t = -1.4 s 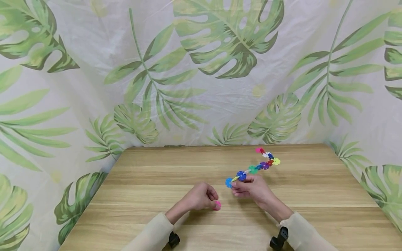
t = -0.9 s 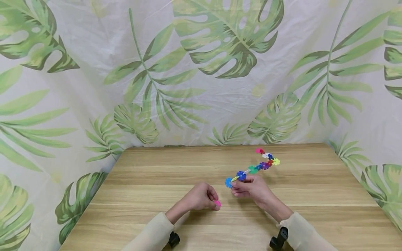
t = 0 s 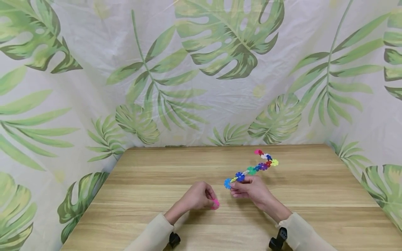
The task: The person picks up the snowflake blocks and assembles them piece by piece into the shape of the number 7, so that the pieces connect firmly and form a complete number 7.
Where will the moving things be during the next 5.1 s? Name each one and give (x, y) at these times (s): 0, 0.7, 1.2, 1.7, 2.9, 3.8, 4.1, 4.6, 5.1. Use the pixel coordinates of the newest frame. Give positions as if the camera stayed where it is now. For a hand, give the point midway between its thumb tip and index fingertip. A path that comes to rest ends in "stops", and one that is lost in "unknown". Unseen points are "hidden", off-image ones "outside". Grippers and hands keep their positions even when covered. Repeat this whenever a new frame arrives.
pink snowflake block: (215, 204) (219, 189) (221, 187) (221, 188) (222, 188) (222, 185) (225, 190) (226, 196) (228, 218)
multicolored 7-shaped snowflake block chain: (252, 171) (251, 170) (251, 170) (250, 170) (251, 173) (246, 168) (243, 167) (241, 170) (231, 181)
left hand: (209, 203) (211, 189) (211, 188) (213, 190) (214, 190) (213, 188) (217, 194) (211, 185) (201, 175)
right hand: (224, 184) (223, 183) (223, 184) (222, 184) (223, 185) (226, 176) (229, 176) (228, 182) (223, 196)

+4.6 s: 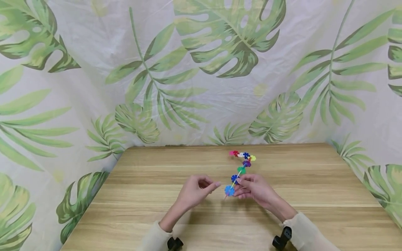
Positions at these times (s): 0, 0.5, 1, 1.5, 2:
pink snowflake block: (226, 196) (229, 219) (231, 225) stops
multicolored 7-shaped snowflake block chain: (242, 170) (231, 181) (228, 186) (228, 189) (230, 190)
left hand: (211, 185) (201, 175) (197, 170) stops
right hand: (228, 182) (223, 196) (223, 201) stops

